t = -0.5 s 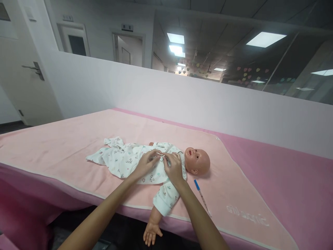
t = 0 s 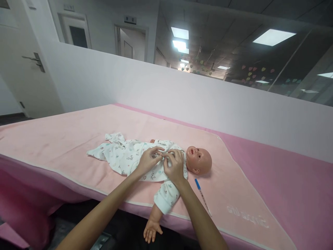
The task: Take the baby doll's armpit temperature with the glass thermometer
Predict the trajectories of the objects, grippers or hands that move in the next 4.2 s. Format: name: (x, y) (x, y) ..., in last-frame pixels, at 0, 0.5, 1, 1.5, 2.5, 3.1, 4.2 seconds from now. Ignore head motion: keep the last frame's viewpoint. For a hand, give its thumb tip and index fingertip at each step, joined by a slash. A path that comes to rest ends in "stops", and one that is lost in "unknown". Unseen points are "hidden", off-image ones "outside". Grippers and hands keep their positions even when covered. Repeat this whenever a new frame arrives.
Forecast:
left hand: (161, 156)/(164, 151) (160, 154)/(162, 147) (142, 159)/(148, 156) (143, 150)/(148, 150) (150, 159)/(150, 158) (150, 159)/(152, 156) (151, 157)/(149, 158)
right hand: (166, 159)/(164, 157) (165, 157)/(162, 155) (151, 158)/(150, 158) (151, 160)/(150, 156) (153, 157)/(152, 159) (153, 158)/(152, 159) (155, 155)/(154, 157)

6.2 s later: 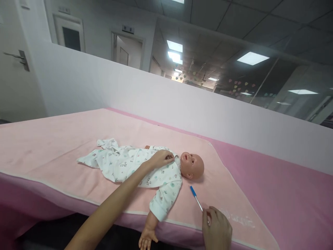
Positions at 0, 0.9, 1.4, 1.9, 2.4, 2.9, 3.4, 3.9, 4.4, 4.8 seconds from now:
thin clear thermometer with blue cap: (199, 203) (196, 191) (265, 149) (186, 191) (171, 193) (188, 196) (196, 193) (191, 193) stops
right hand: (204, 210)/(206, 213) (196, 182)/(192, 187) (219, 138)/(205, 153) (196, 182)/(189, 169) (185, 168)/(183, 165) (185, 192)/(185, 193) (196, 194)/(189, 186) (173, 161)/(169, 151) (173, 162)/(169, 155) (173, 160)/(169, 154)

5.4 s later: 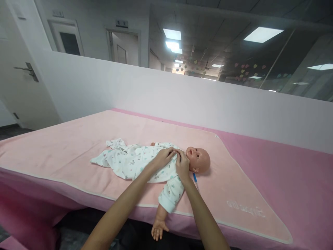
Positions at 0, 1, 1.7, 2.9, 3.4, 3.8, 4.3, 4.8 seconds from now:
left hand: (175, 152)/(177, 154) (168, 149)/(171, 147) (165, 158)/(166, 159) (166, 157)/(167, 157) (166, 157)/(166, 158) (154, 165)/(154, 161) (151, 163)/(154, 162) (149, 162)/(149, 161)
right hand: (179, 154)/(174, 150) (180, 155)/(177, 150) (169, 160)/(165, 157) stops

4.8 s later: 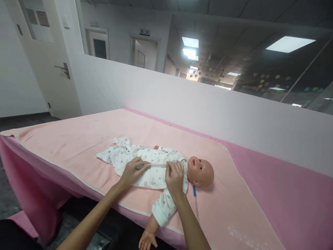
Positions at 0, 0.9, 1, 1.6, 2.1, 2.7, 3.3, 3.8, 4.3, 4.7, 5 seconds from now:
thin clear thermometer with blue cap: (197, 203) (197, 203) (197, 203) (196, 203) (201, 191) (181, 155) (181, 155) hidden hidden hidden hidden
left hand: (149, 166)/(150, 165) (175, 157)/(172, 164) (174, 157)/(172, 164) (174, 160)/(172, 164) (173, 146)/(171, 150) (182, 142)/(181, 144) (181, 155)/(178, 157) (181, 149)/(181, 148) (173, 150)/(168, 153) stops
right hand: (169, 166)/(166, 165) (200, 222)/(204, 219) (197, 224)/(204, 222) (197, 214)/(199, 220) (207, 203)/(207, 209) (184, 154)/(183, 157) (183, 158)/(181, 157) (192, 164)/(186, 159) (204, 156)/(200, 159) (208, 162)/(200, 162) (214, 160)/(211, 157)

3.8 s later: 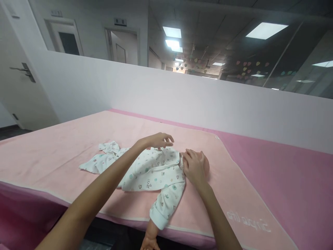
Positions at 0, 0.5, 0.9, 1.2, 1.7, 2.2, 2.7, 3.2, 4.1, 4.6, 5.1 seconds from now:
left hand: (174, 145)/(174, 144) (166, 147)/(162, 151) (167, 149)/(159, 152) (167, 149)/(159, 152) (166, 149)/(159, 151) (166, 148)/(159, 150) (166, 148)/(159, 150) (165, 149)/(159, 150) (171, 155)/(170, 159) (161, 143)/(165, 149) (163, 145)/(166, 148)
right hand: (186, 159)/(181, 155) (198, 149)/(195, 152) (203, 154)/(195, 155) (208, 151)/(205, 148) (201, 153)/(191, 156) (202, 151)/(197, 152) (204, 151)/(198, 153) (203, 151)/(198, 151) (202, 152)/(197, 154) (190, 150)/(188, 150) (185, 150)/(183, 154)

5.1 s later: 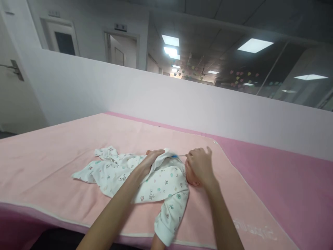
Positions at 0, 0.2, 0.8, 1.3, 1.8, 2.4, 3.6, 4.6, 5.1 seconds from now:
thin clear thermometer with blue cap: (182, 156) (207, 142) (212, 185) (214, 214) stops
left hand: (166, 150)/(169, 154) (177, 166)/(178, 167) (177, 175)/(176, 180) (183, 167)/(182, 168) (171, 151)/(170, 154) (177, 166)/(181, 165) (178, 172)/(181, 161) (177, 165)/(179, 165) (177, 166)/(178, 164)
right hand: (189, 155)/(187, 161) (224, 150)/(220, 151) (228, 198)/(224, 193) (225, 222)/(227, 212) (176, 168)/(172, 165) (181, 170)/(176, 167) (181, 169)/(177, 164) (180, 169)/(178, 166) (180, 169)/(178, 168)

